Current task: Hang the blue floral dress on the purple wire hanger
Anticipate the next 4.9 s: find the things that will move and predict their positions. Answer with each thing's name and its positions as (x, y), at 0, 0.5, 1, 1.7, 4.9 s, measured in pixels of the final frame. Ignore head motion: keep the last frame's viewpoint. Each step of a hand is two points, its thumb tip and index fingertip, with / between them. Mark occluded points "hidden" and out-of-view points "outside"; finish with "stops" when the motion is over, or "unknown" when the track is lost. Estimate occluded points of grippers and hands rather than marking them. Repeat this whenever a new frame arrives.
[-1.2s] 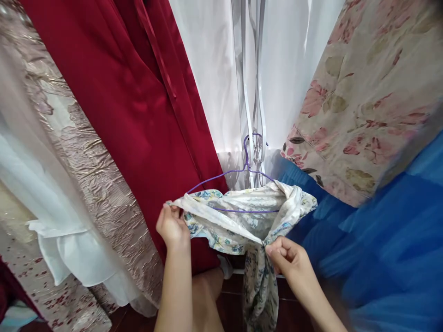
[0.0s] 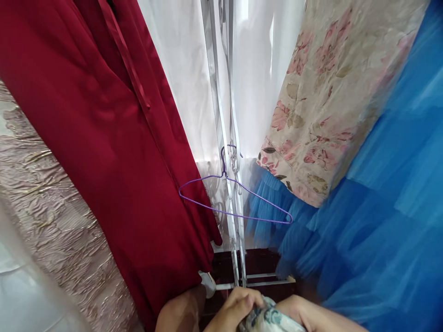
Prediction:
blue floral dress: (269, 320) (266, 263) (240, 270) (240, 260) (248, 243)
purple wire hanger: (230, 194) (230, 194) (223, 195) (227, 186) (242, 182)
left hand: (257, 300)/(267, 303) (233, 274)/(237, 262) (199, 268)/(195, 279) (185, 200)/(179, 187) unknown

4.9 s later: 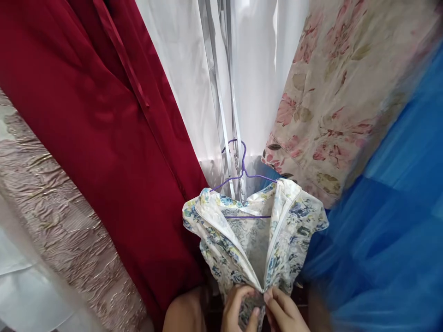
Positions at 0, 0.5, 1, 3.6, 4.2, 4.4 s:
blue floral dress: (253, 244) (248, 242) (238, 249) outside (226, 270) (228, 264)
purple wire hanger: (244, 184) (244, 184) (244, 184) (244, 184) (243, 192) (245, 195)
right hand: (262, 292)/(268, 308) (270, 288)/(281, 314) (251, 194)/(258, 212) outside (274, 232)/(263, 203) (276, 237)/(261, 214)

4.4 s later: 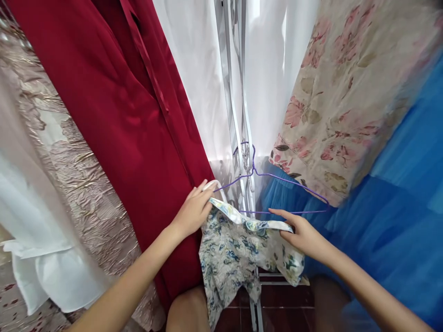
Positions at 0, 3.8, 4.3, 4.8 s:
blue floral dress: (239, 254) (241, 250) (243, 244) (237, 243)
purple wire hanger: (256, 190) (238, 182) stops
left hand: (210, 200)/(219, 191) (227, 294)/(224, 291) (264, 305)/(271, 289) (255, 296)/(264, 293)
right hand: (284, 231)/(269, 210) (263, 287)/(270, 309) (250, 219)/(257, 236) (248, 193)/(248, 204)

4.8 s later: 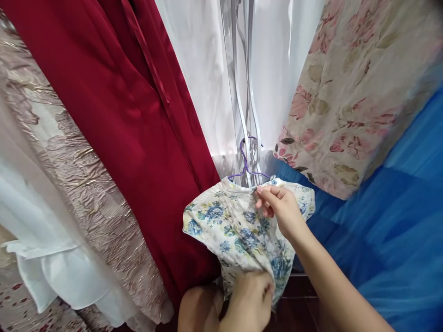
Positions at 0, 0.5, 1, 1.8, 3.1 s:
blue floral dress: (246, 238) (251, 243) (264, 232) (281, 295) (258, 237)
left hand: (265, 288)/(274, 285) (240, 186)/(241, 188) (197, 204)/(199, 202) (296, 270)/(293, 251) (199, 205)/(202, 205)
right hand: (258, 187)/(258, 198) (251, 201)/(257, 209) (262, 235)/(268, 242) (293, 262)/(272, 265) (281, 188)/(269, 180)

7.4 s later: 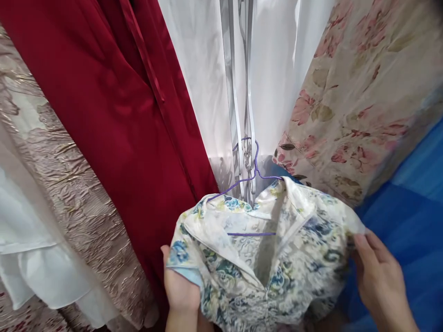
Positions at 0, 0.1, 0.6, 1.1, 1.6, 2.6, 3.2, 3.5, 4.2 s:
blue floral dress: (260, 263) (258, 258) (250, 245) (250, 243) (248, 243) (255, 237) (251, 254) (248, 246) (260, 259)
right hand: (355, 235)/(349, 227) (349, 245)/(358, 235) (256, 233)/(260, 234) (257, 234)/(259, 237) (246, 244)/(247, 248) (254, 266)/(259, 283) (255, 230)/(256, 244) (259, 191)/(257, 198) (262, 218)/(266, 227)

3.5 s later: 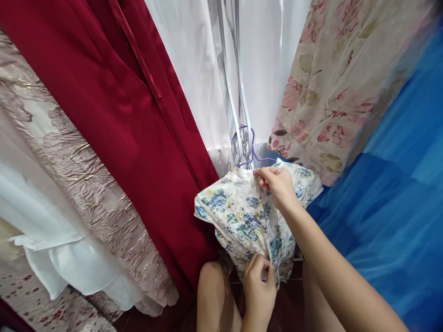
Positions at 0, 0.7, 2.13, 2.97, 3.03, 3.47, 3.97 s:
blue floral dress: (253, 219) (264, 223) (290, 261) (276, 248) (273, 248) (253, 225) (254, 231)
purple wire hanger: (253, 159) (253, 159) (253, 159) (253, 159) (253, 159) (257, 174) (258, 179)
left hand: (270, 268)/(271, 276) (258, 180)/(258, 187) (293, 236)/(295, 247) (213, 240)/(221, 241) (206, 228)/(213, 231) (204, 196)/(206, 199) (214, 183)/(219, 186)
right hand: (258, 172)/(257, 177) (262, 193)/(266, 200) unknown

